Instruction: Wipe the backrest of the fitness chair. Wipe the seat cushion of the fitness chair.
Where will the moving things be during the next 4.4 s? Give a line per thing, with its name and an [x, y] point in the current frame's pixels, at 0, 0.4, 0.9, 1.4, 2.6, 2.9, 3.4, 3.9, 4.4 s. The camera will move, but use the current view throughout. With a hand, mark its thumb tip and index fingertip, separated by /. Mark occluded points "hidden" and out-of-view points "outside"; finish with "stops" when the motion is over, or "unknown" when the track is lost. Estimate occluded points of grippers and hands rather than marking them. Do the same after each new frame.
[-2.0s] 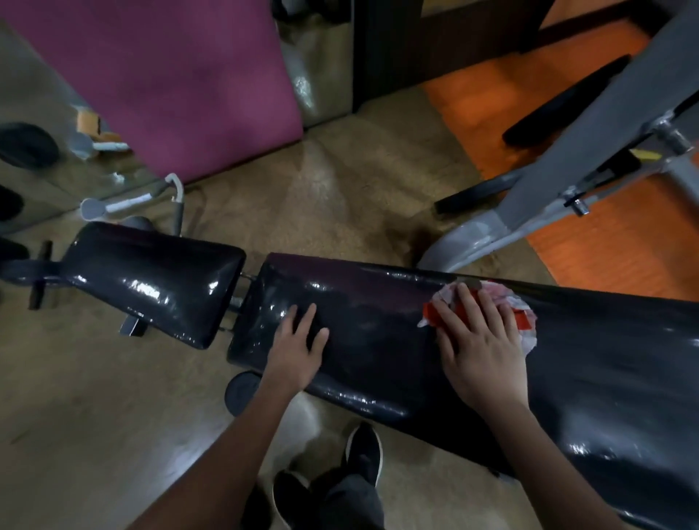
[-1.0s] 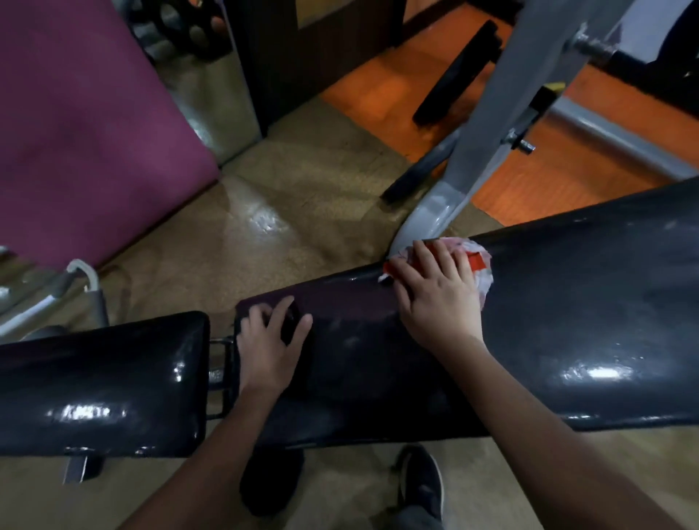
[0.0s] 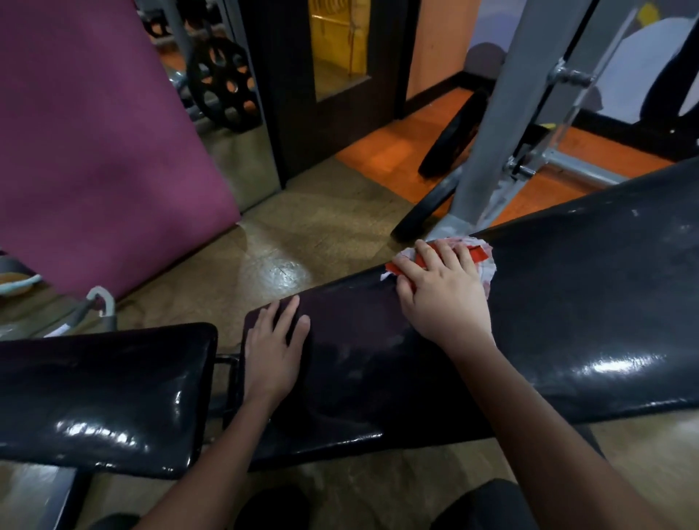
red and white cleaning cloth: [447, 263] [445, 265] [443, 266] [425, 281] [399, 278] [327, 302] [365, 282] [367, 284] [290, 336]
left hand: [304, 319]/[295, 297] [303, 319]/[296, 298] [302, 318]/[294, 297] [307, 327]/[297, 304] [278, 322]/[271, 302] [263, 331]/[257, 315] [261, 340]/[252, 319] [244, 356]/[240, 336] [291, 327]/[282, 306]
right hand: [403, 276]/[404, 261] [402, 279]/[404, 267] [398, 278]/[402, 263] [382, 297]/[387, 278] [359, 288]/[371, 279] [290, 315]/[303, 294] [321, 290]/[336, 285] [326, 287]/[336, 274] [305, 335]/[307, 308]

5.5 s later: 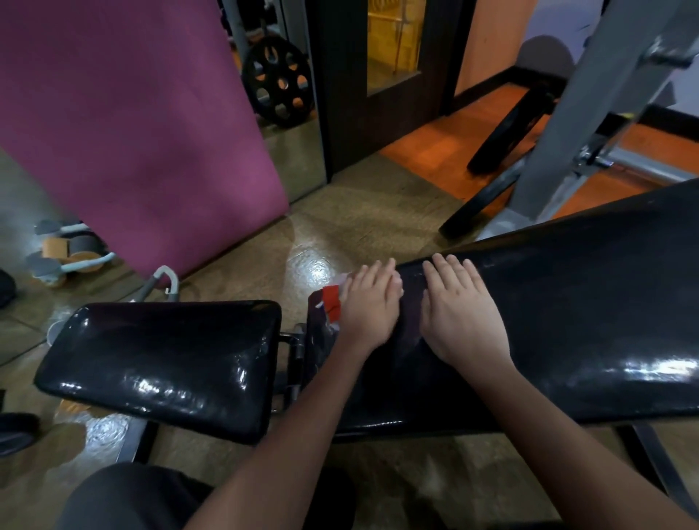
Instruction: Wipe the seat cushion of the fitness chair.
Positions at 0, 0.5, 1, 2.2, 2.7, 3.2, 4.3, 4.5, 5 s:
red and white cleaning cloth: [352, 299] [345, 290] [336, 290] [318, 315] [310, 369] [298, 350] [240, 334] [207, 347] [199, 347]
left hand: [393, 279]/[390, 260] [387, 264]/[388, 255] [355, 279]/[353, 274] [331, 318]/[331, 305] [331, 373]/[316, 344] [331, 352]/[312, 333] [274, 341]/[274, 310] [241, 359]/[245, 330] [235, 355]/[224, 321]
right hand: [428, 291]/[435, 268] [431, 294]/[438, 269] [416, 298]/[425, 258] [377, 312]/[382, 290] [319, 336]/[315, 323] [302, 338]/[311, 333] [291, 336]/[299, 323] [261, 355]/[267, 334] [270, 363]/[269, 338]

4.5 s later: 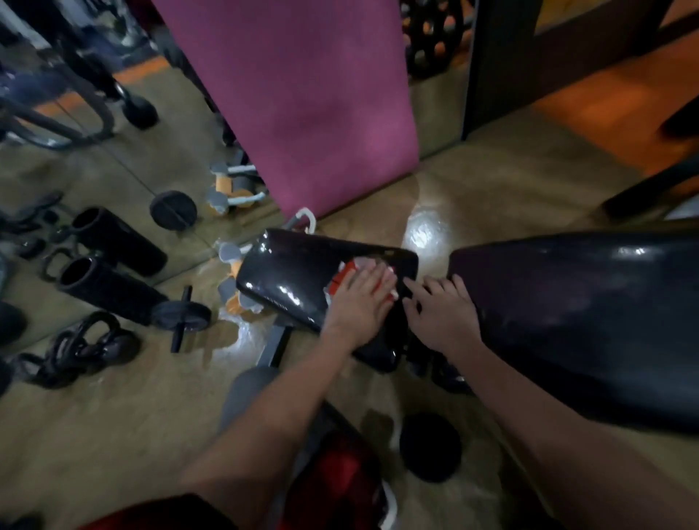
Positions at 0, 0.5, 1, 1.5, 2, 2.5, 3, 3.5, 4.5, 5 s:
red and white cleaning cloth: [359, 283] [353, 282] [303, 242] [309, 242] [317, 254] [327, 251] [314, 262] [287, 256] [300, 251] [306, 250]
left hand: [390, 299]/[390, 274] [383, 295]/[373, 263] [330, 242]/[319, 234] [335, 243]/[326, 238] [334, 261]/[335, 248] [347, 266]/[350, 251] [332, 279]/[338, 259] [306, 272]/[311, 253] [330, 262]/[323, 245] [329, 264]/[327, 247]
right hand: [408, 300]/[410, 282] [414, 309]/[411, 286] [406, 301]/[408, 277] [390, 311]/[398, 279] [388, 311]/[398, 281] [388, 312]/[395, 280] [383, 309]/[390, 277] [383, 312]/[390, 273] [427, 307]/[457, 260] [430, 287]/[466, 251]

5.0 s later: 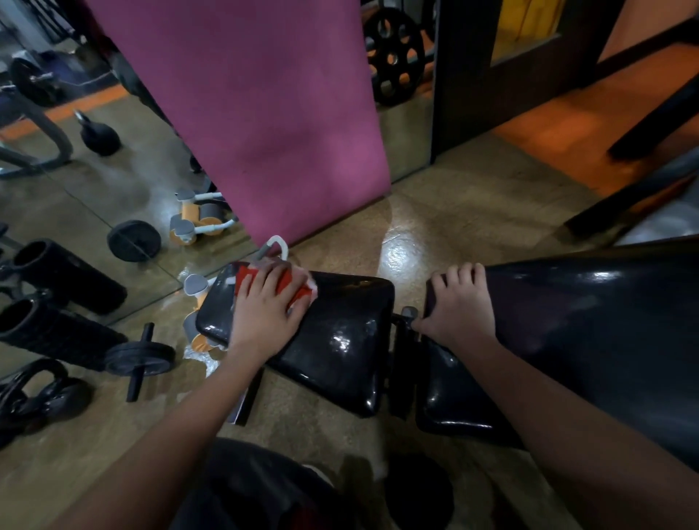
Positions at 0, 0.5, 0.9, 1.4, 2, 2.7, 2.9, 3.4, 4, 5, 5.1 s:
red and white cleaning cloth: [274, 283] [324, 284] [258, 270] [251, 279] [272, 275] [286, 307] [266, 288] [256, 282] [270, 302] [259, 275] [286, 287]
left hand: [301, 298]/[298, 279] [350, 300]/[344, 286] [287, 273]/[281, 264] [274, 287]/[268, 274] [302, 284]/[294, 271] [304, 328]/[307, 301] [290, 303]/[288, 281] [282, 294]/[277, 276] [296, 315]/[293, 289] [284, 288]/[278, 270] [309, 303]/[306, 281]
right hand: [409, 317]/[443, 277] [412, 313]/[444, 276] [412, 314]/[445, 281] [411, 315]/[441, 278] [414, 315]/[442, 278] [364, 325]/[371, 289] [335, 340]/[351, 298] [335, 347]/[349, 300] stops

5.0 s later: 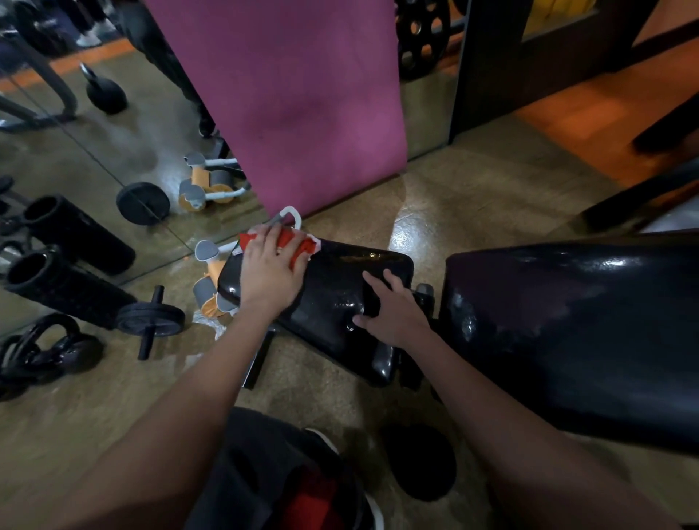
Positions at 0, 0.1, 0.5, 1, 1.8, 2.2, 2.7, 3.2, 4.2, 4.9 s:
red and white cleaning cloth: [280, 242] [307, 255] [310, 266] [281, 249] [285, 233] [359, 286] [340, 287] [330, 281] [340, 248] [365, 280]
left hand: [304, 255]/[298, 238] [330, 272]/[326, 251] [325, 290]/[331, 265] [295, 267]/[301, 247] [313, 240]/[307, 228] [327, 294]/[339, 278] [294, 258]/[296, 246] [284, 247]/[288, 237] [275, 242]/[272, 228] [278, 243]/[273, 226]
right hand: [353, 317]/[366, 269] [353, 318]/[366, 269] [373, 308]/[364, 282] [370, 297]/[375, 276] [375, 286]/[375, 264] [354, 282]/[371, 267] [327, 301]/[334, 269] [316, 296]/[319, 265] [328, 254]/[330, 241] [357, 295]/[357, 269]

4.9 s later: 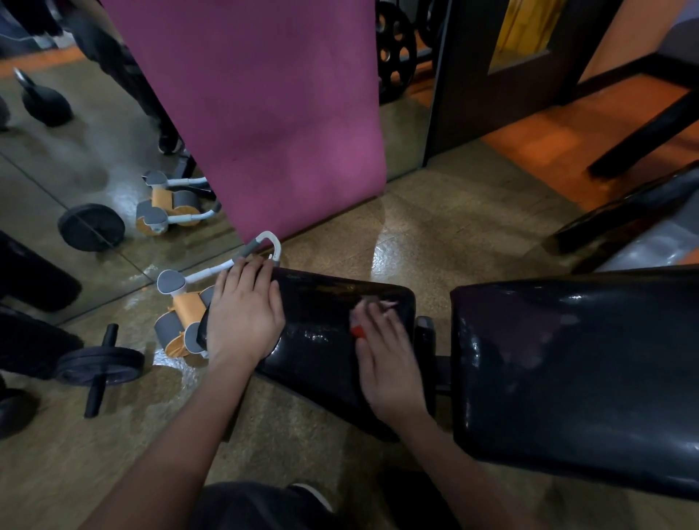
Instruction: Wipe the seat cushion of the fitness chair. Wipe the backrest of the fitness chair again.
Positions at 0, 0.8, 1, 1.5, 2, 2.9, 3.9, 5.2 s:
red and white cleaning cloth: [371, 321] [393, 321] [409, 320] [426, 307] [483, 304] [561, 304] outside [622, 290]
left hand: [270, 283]/[263, 262] [271, 284]/[263, 267] [272, 284]/[264, 268] [275, 287]/[268, 276] [443, 298]/[432, 281] [521, 330]/[502, 300] [524, 331]/[505, 299] [516, 330]/[488, 300]
right hand: [364, 340]/[361, 309] [385, 332]/[387, 304] [409, 326]/[404, 307] [429, 321]/[427, 284] [489, 314]/[476, 286] [549, 337]/[544, 296] outside [596, 308]/[605, 272]

